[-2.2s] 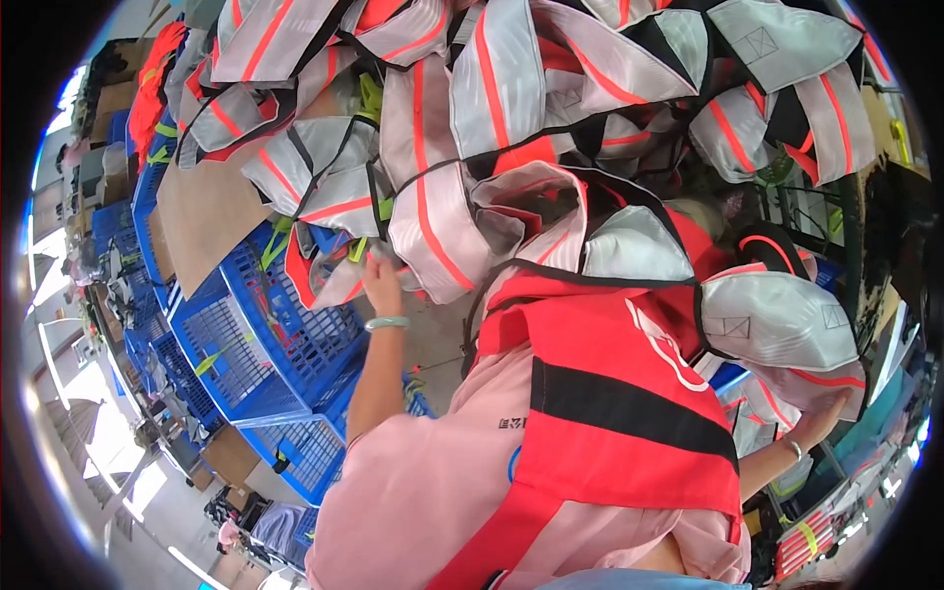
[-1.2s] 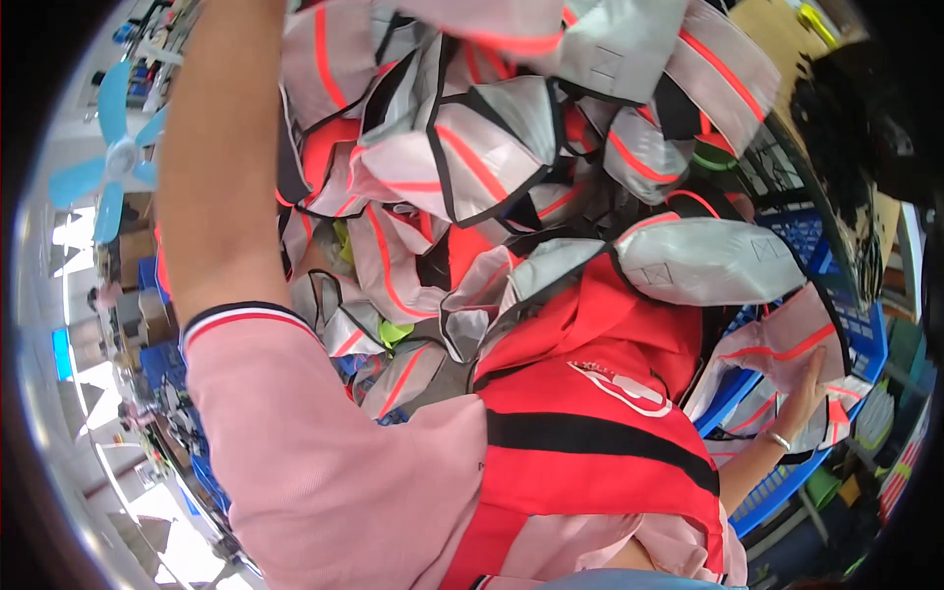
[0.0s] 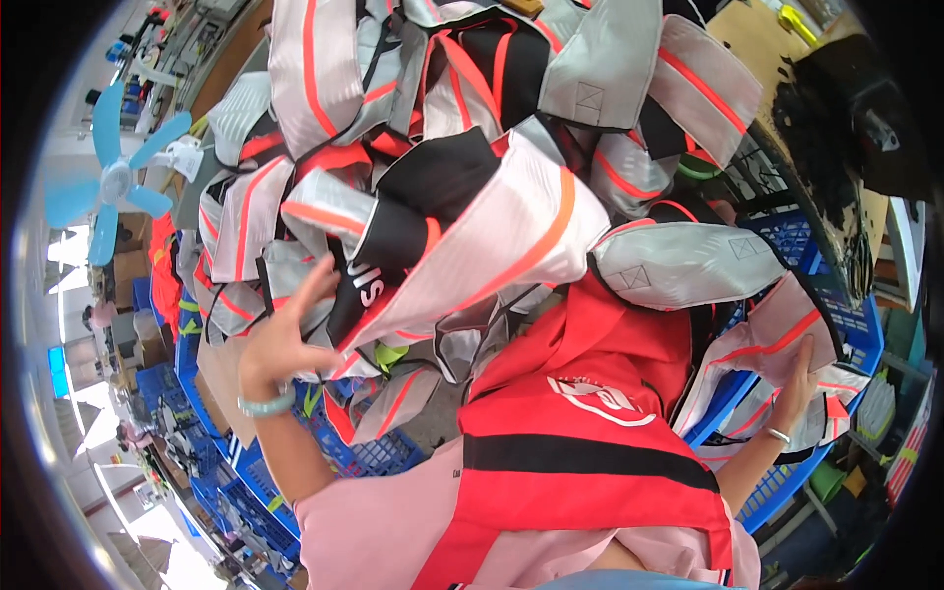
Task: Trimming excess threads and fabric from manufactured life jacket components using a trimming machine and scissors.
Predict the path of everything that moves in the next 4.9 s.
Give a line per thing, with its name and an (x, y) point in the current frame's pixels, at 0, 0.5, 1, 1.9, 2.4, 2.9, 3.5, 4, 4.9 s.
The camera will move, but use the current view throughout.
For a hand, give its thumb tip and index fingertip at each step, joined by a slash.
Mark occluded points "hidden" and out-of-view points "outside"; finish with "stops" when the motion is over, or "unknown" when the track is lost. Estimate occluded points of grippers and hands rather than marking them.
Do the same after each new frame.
bunch of linked grey and orange fabric panels: (420, 206) (391, 183) (415, 166) (494, 121) (486, 157) (389, 249) (417, 269) (420, 245) (393, 166)
grey and black panel with orange stripe: (774, 336) (767, 330) (761, 342) (767, 332) (763, 338) (766, 340) (784, 319) (771, 310) (760, 315)
left hand: (345, 362)/(327, 258) (110, 161)/(110, 155) unknown
right hand: (814, 342)/(799, 335) (796, 351)/(801, 338) (789, 359)/(789, 350) (785, 345)/(784, 337) (786, 350)/(785, 342) (816, 329)/(806, 335) (844, 325)/(826, 318) (811, 296)/(818, 288) (793, 309)/(797, 304)

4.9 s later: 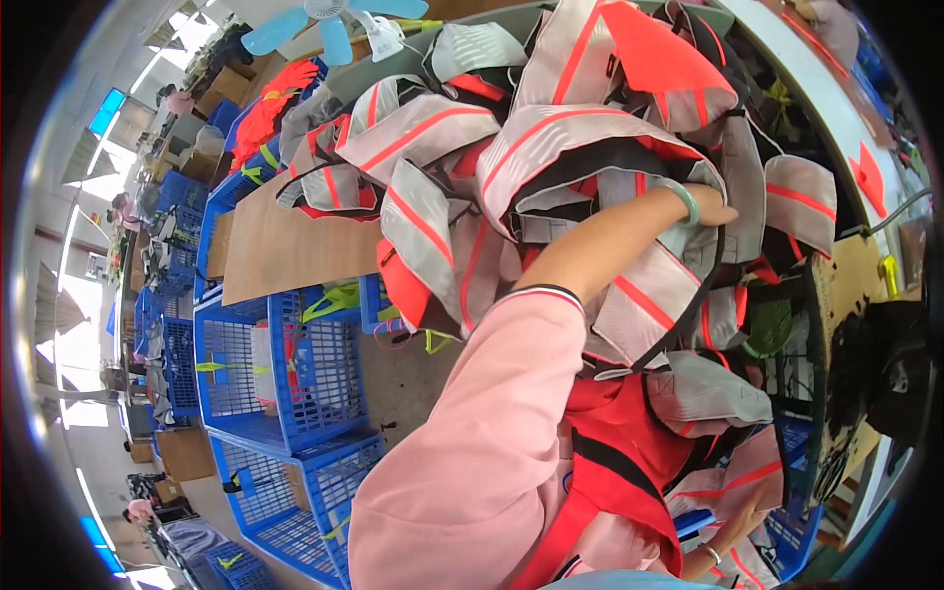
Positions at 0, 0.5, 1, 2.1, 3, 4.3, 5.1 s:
bunch of linked grey and orange fabric panels: (561, 192) (707, 179) stops
grey and black panel with orange stripe: (737, 479) (714, 464) (672, 492) (726, 463) (769, 438) hidden (721, 565)
grey and black panel with cross stitching: (708, 395) (708, 395) (712, 423) (774, 397) (804, 366) (754, 408) (768, 411)
left hand: (737, 222)/(713, 215) (699, 438)/(747, 400) (748, 452)/(765, 447) (828, 413)/(825, 402) (879, 369)/(869, 364) (816, 366)/(813, 365) (836, 378)/(835, 374)
right hand: (765, 485)/(768, 486) (743, 488)/(749, 482) (730, 527)/(732, 518) (827, 451)/(828, 444) (875, 406)/(868, 401) unknown

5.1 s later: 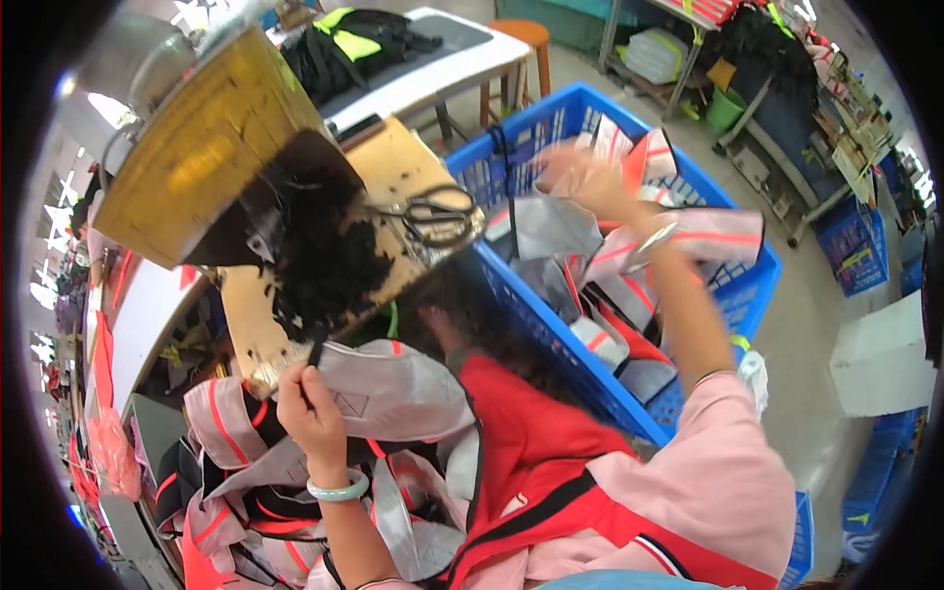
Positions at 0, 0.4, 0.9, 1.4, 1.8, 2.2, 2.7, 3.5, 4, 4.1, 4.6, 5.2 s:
grey and black panel with cross stitching: (398, 391) (361, 400) (328, 376) (323, 364) (322, 360) (325, 358) (405, 422) (417, 429) (392, 455) (391, 451) (344, 403) (322, 366)
left hand: (309, 372)/(308, 368) (303, 340)/(291, 324) (292, 308)/(290, 297) (283, 285)/(285, 278) (273, 277)/(276, 268) (271, 278)/(276, 271) (401, 341)/(386, 344) (378, 393)/(380, 382) (356, 409)/(357, 391) (360, 406)/(346, 390) (293, 322)/(300, 318) unknown
right hand: (574, 182)/(553, 168) (338, 379)/(329, 348) (302, 273)/(304, 273) (294, 256)/(298, 259) (285, 248)/(287, 253) (298, 228)/(302, 236) (388, 394)/(379, 383) (418, 368)/(403, 351) (399, 367)/(397, 354) (398, 365)/(398, 352) (329, 305)/(346, 303) (296, 262)/(311, 259)

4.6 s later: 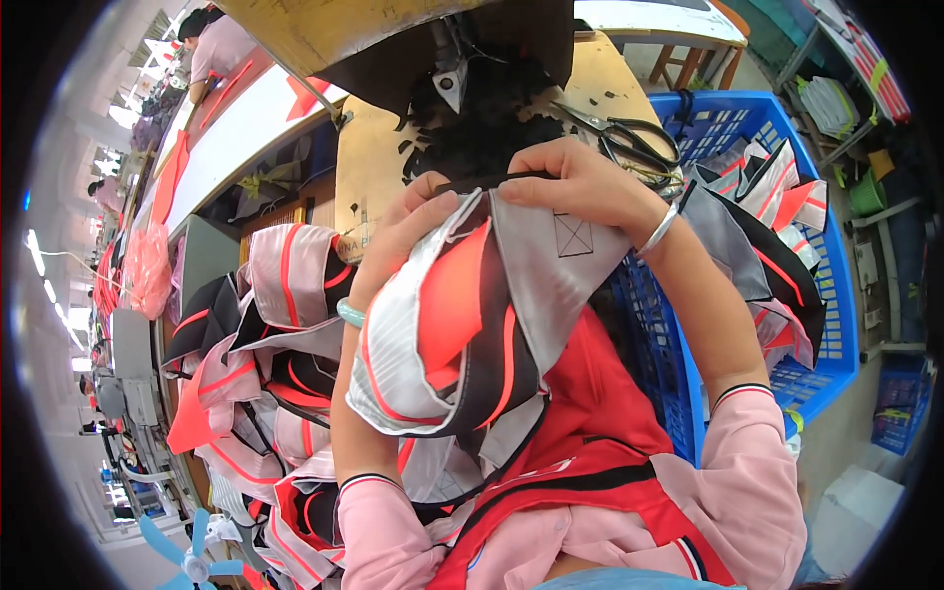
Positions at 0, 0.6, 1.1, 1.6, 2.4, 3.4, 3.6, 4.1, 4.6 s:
grey and black panel with cross stitching: (472, 310) (462, 259) (452, 253) (503, 341) (644, 340) (541, 264) (536, 244) (531, 233) (570, 336)
right hand: (508, 195)/(520, 200) (485, 130)/(495, 136) (480, 116)/(486, 109) (580, 271)/(574, 253) (599, 308)/(596, 296) (510, 152)/(505, 144) (496, 128)/(494, 124) (486, 106)/(483, 104) (527, 328)/(514, 305)

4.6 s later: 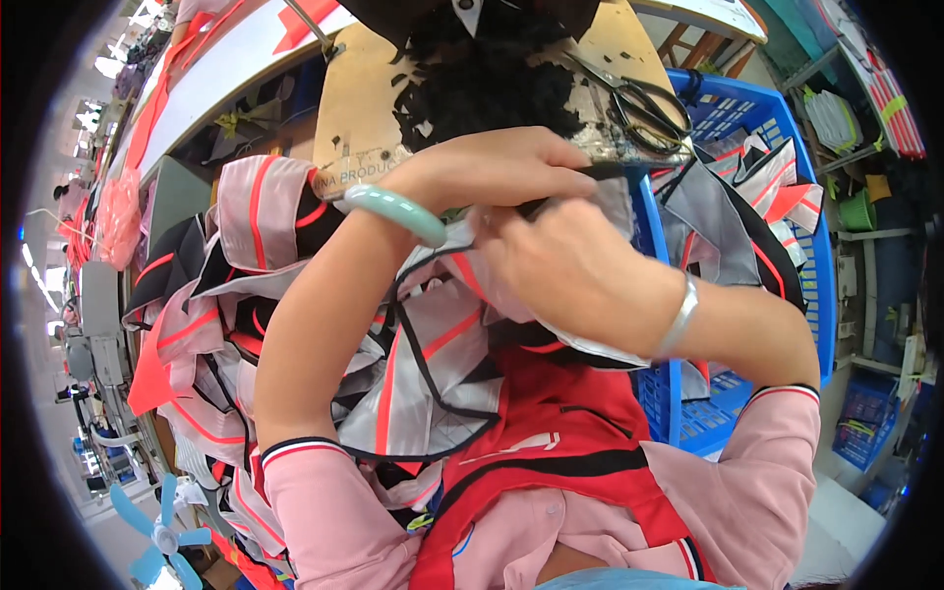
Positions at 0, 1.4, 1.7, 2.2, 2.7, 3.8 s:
grey and black panel with cross stitching: (568, 295) (525, 198) (521, 186) (492, 232) (630, 261) (583, 218)
left hand: (583, 192)/(566, 200) (437, 72)/(421, 71) (433, 61)/(417, 63) (409, 98)/(406, 98) (643, 189)/(611, 190) (410, 128)/(413, 116)
right hand: (522, 282)/(510, 255) (517, 51)/(526, 56) (510, 41)/(519, 49) (630, 82)/(638, 87) (558, 262)/(541, 233) (537, 92)/(548, 97)

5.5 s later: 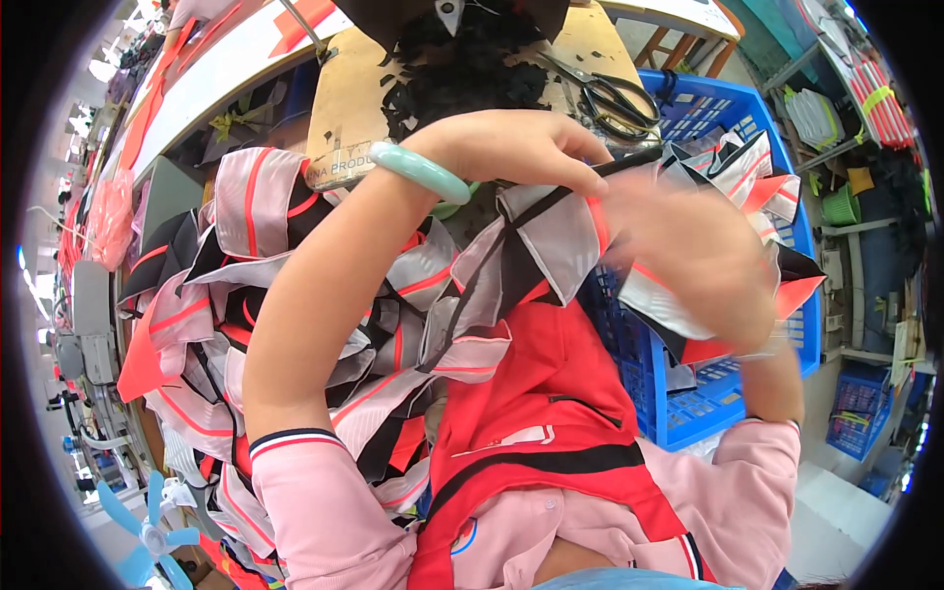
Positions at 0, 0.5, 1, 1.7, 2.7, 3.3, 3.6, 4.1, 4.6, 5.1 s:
grey and black panel with orange tip: (538, 243) (545, 268) (504, 213) (497, 167) (543, 267) (478, 209) (462, 178) (466, 162) (466, 220) (551, 246)
left hand: (607, 194)/(603, 170) (504, 266)/(498, 210) (456, 110)/(449, 93) (445, 48)/(437, 55) (547, 188)/(550, 177) (419, 108)/(397, 123) (411, 63)/(401, 84) (399, 36)/(396, 57) (441, 125)/(431, 136) (478, 226)/(494, 173)
right hand: (651, 261)/(621, 224) (527, 213)/(537, 199) (531, 105)/(545, 101) (506, 41)/(515, 49) (549, 225)/(551, 212) (532, 87)/(536, 92) (504, 53)/(513, 64) (493, 25)/(497, 36) (539, 203)/(523, 161) (533, 210)/(546, 180)

